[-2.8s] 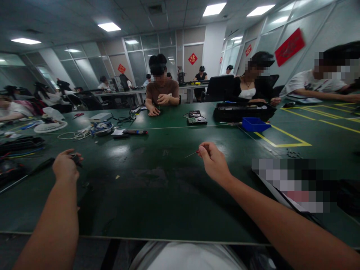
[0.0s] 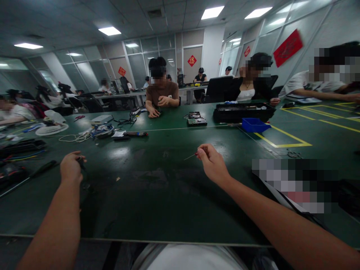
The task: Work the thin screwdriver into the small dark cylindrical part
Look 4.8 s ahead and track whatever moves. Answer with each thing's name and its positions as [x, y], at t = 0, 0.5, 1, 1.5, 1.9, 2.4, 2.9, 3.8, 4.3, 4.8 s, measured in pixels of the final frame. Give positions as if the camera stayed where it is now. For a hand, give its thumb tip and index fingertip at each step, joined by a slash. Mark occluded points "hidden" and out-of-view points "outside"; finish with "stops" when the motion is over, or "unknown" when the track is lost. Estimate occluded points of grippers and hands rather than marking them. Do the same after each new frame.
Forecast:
small dark cylindrical part: hidden [146, 150] [180, 160] [179, 159] [178, 158] [178, 159] [178, 159] [177, 159] [178, 160] [175, 155]

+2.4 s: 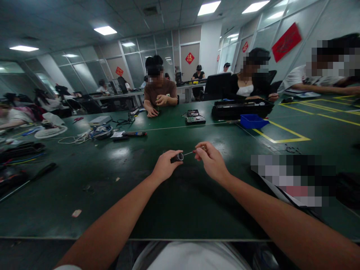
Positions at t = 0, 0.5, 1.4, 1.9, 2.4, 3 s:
left hand: [181, 163]/[184, 152] [180, 162]/[183, 151] [180, 162]/[183, 152] [180, 163]/[183, 153] [178, 158]/[178, 148] [185, 155]/[182, 155]
right hand: [197, 147]/[195, 149] [197, 145]/[196, 149] [199, 145]/[198, 149] [199, 146]/[199, 150] [200, 145]/[200, 146] [201, 143]/[202, 143]

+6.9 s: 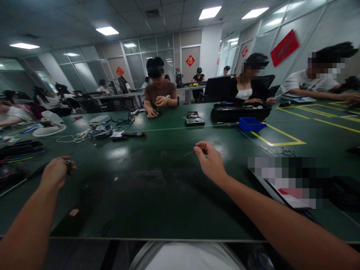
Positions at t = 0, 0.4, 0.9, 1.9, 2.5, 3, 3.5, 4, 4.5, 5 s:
small dark cylindrical part: hidden [143, 149] [176, 161] [175, 158] [175, 158] [174, 158] [174, 157] [175, 157] stops

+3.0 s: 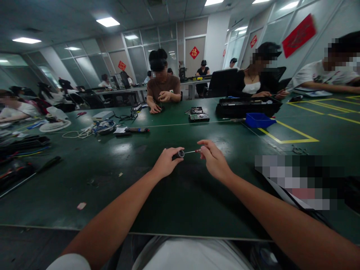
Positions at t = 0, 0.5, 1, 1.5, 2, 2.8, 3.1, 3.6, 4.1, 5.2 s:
right hand: [201, 145]/[196, 145] [204, 142]/[201, 146] [203, 142]/[201, 146] [200, 144]/[199, 148] [203, 144]/[198, 145] [206, 140]/[205, 145] stops

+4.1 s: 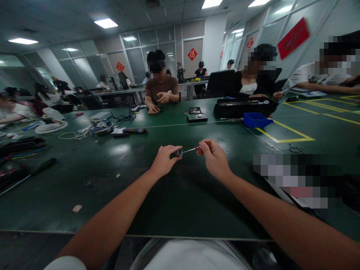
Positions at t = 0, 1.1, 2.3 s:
small round metal insert: [180, 152] [180, 154] [182, 160]
left hand: [180, 158]/[182, 148] [180, 159]/[183, 149] [176, 153]/[176, 145]

